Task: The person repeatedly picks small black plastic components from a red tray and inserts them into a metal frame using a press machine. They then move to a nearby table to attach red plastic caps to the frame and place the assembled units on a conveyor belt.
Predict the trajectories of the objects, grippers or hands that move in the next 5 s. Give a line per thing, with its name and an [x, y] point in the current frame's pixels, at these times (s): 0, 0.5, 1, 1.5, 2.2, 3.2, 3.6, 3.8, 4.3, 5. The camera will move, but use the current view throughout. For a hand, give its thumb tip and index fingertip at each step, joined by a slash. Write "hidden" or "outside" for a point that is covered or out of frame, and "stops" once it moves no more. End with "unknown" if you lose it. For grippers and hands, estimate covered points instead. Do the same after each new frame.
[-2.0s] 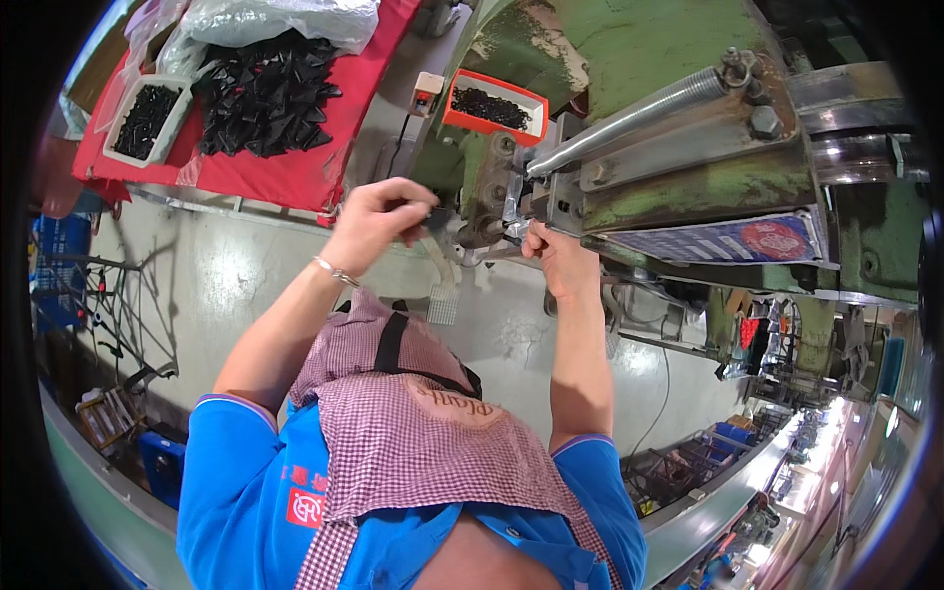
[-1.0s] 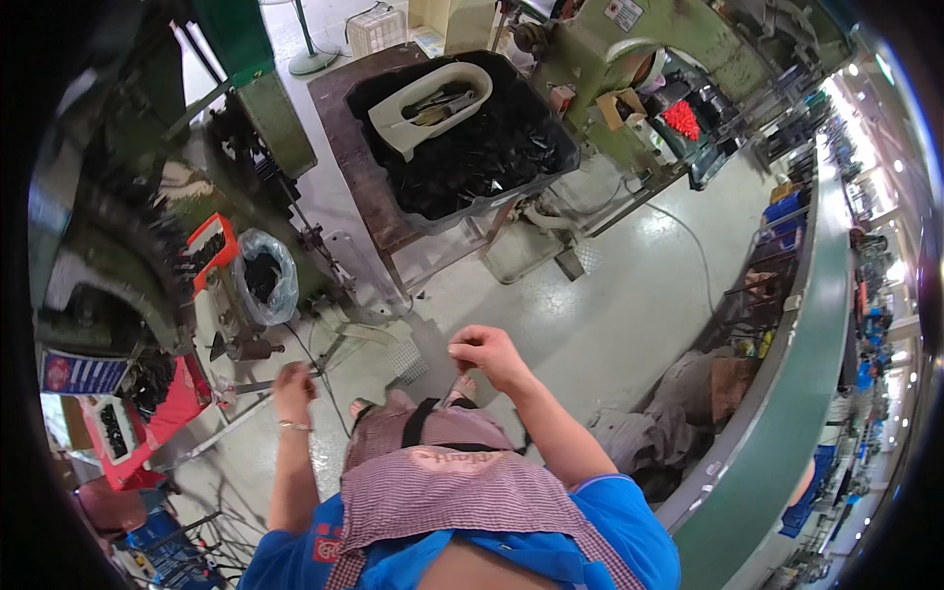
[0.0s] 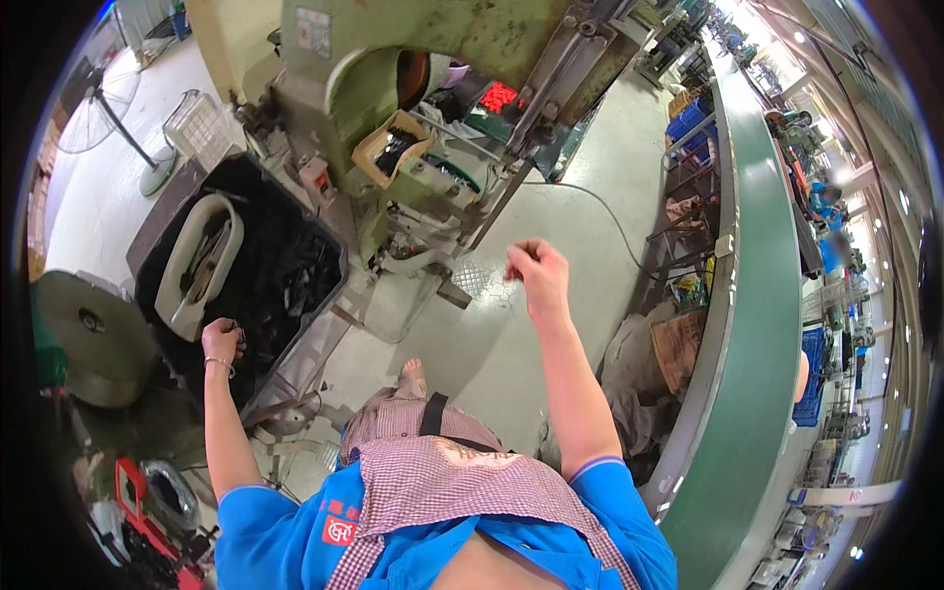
long black plastic strip: hidden [589, 119] [589, 114] [582, 122] [567, 223] [535, 207] [509, 194] [496, 239] [509, 217] [524, 190]
small black plastic piece: [239, 339] [362, 261] [464, 277] [498, 268] [483, 196] hidden hidden hidden hidden hidden
left hand: [240, 329]/[239, 323] [361, 264]/[371, 253] [475, 279]/[473, 280] [495, 267]/[490, 259] [477, 187]/[475, 189] [452, 199]/[452, 197] [449, 209]/[440, 209] [448, 261]/[440, 269] [569, 168]/[569, 165] [574, 181]/[571, 181]
right hand: [512, 252]/[511, 251] [494, 180]/[497, 183] [539, 162]/[535, 155] [540, 158]/[537, 158] [543, 234]/[532, 221] [488, 198]/[485, 192] [519, 164]/[516, 160] [566, 132]/[569, 127] [582, 105]/[596, 86] [599, 99]/[596, 106]

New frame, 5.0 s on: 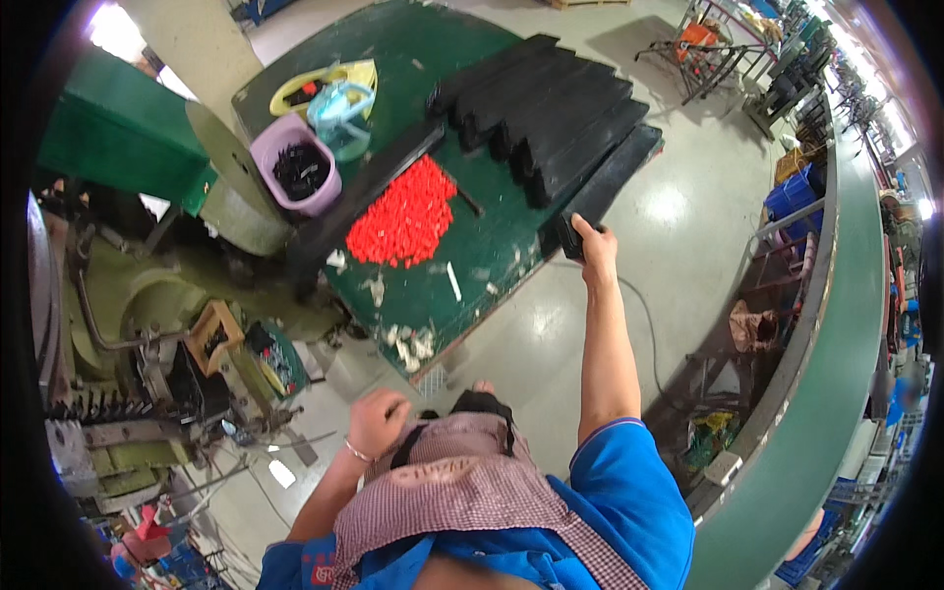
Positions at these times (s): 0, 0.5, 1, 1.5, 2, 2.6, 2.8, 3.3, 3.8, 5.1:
stack of long black strips: [602, 184] [495, 283] [460, 306] stops
left hand: [406, 405]/[402, 404] [391, 399]/[391, 392] [385, 378]/[372, 356] [415, 373]/[392, 333] [362, 421]/[335, 404] [359, 435]/[339, 423] [358, 445]/[339, 434] [366, 455]/[350, 443] [369, 458]/[357, 448] [367, 463]/[355, 454]
right hand: [575, 216]/[577, 223] [438, 333]/[470, 327] [430, 373]/[448, 349] [486, 235]/[492, 219] [439, 180]/[437, 164] [428, 177]/[417, 166] [452, 167]/[448, 160] [434, 202]/[429, 194] [446, 191]/[439, 189] [426, 190]/[423, 183]

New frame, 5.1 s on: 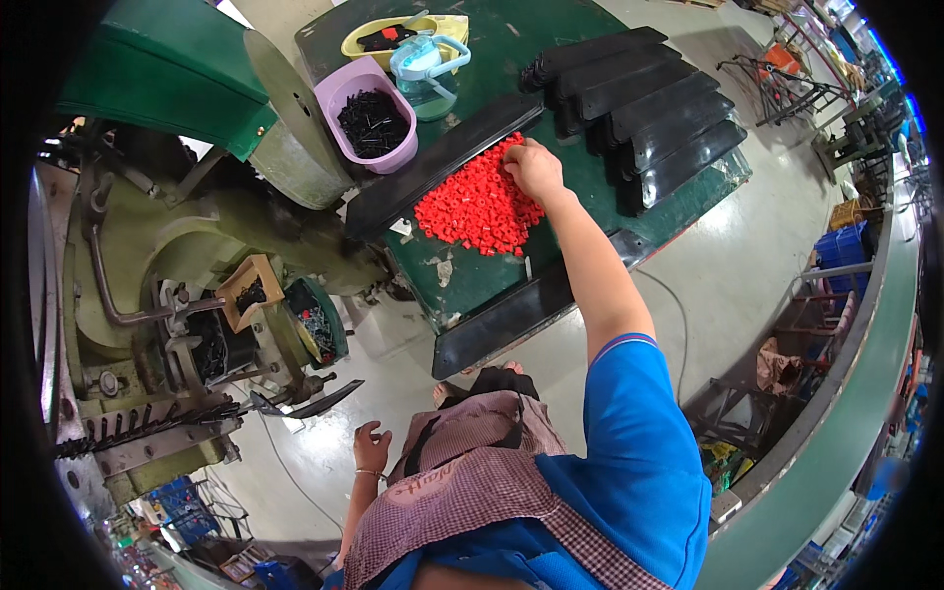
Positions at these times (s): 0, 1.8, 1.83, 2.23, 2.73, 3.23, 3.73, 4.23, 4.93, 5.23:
small red plastic cap: hidden [467, 396] [466, 398] [423, 444] [364, 492] [395, 571] [397, 568] [397, 564] [401, 572] [407, 582]
left hand: [390, 435]/[379, 424] [462, 392]/[460, 396] [462, 394]/[460, 398] [419, 448]/[415, 449] [367, 506]/[368, 499] [378, 579]/[381, 572] [388, 577]/[383, 574] [390, 569]/[402, 564] [396, 569]/[406, 568] [405, 577]/[411, 577]
right hand: [512, 169]/[509, 161] [472, 401]/[470, 397] [473, 402]/[471, 398] [429, 451]/[430, 446] [377, 492]/[382, 488] [408, 570]/[399, 561] [405, 562]/[396, 558] [401, 566]/[399, 566] [407, 578]/[411, 572] [406, 589]/[410, 585]

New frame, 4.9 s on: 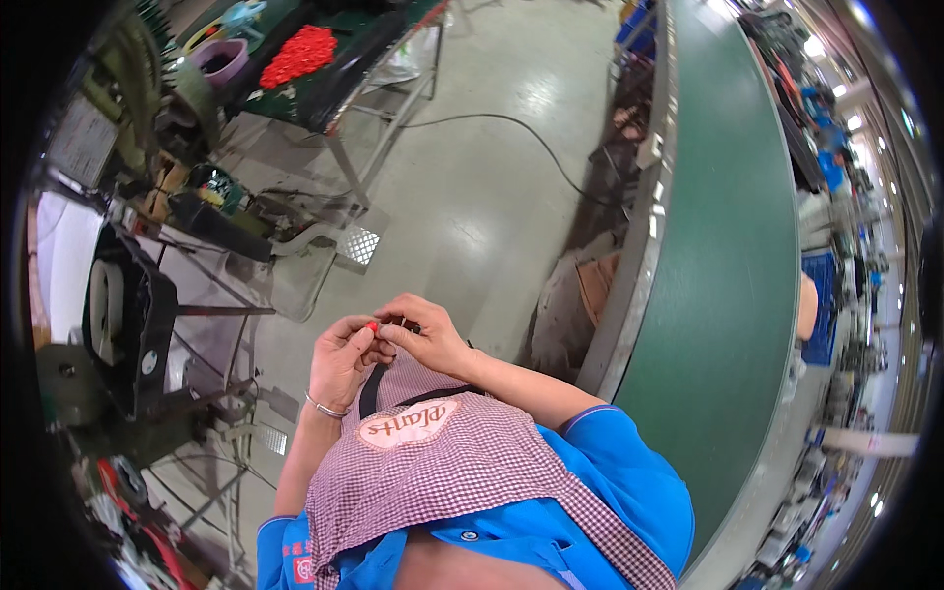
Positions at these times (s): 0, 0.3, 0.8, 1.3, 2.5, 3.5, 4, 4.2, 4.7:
small red plastic cap: [373, 326] [398, 357] [376, 391] [399, 381] [379, 388] [328, 397] [333, 414] [345, 420] [344, 417]
left hand: [364, 325]/[377, 322] [391, 352]/[403, 354] [374, 394]/[376, 388] [397, 388]/[398, 379] [381, 394]/[383, 381] [336, 400]/[337, 389] [331, 420]/[338, 410] [344, 426]/[351, 415] [347, 423]/[351, 414]
right hand: [385, 330]/[382, 313] [404, 366]/[400, 348] [532, 345]/[542, 326] [595, 337]/[621, 323] [603, 331]/[626, 322] [610, 326]/[630, 320] [613, 323]/[632, 317] stops

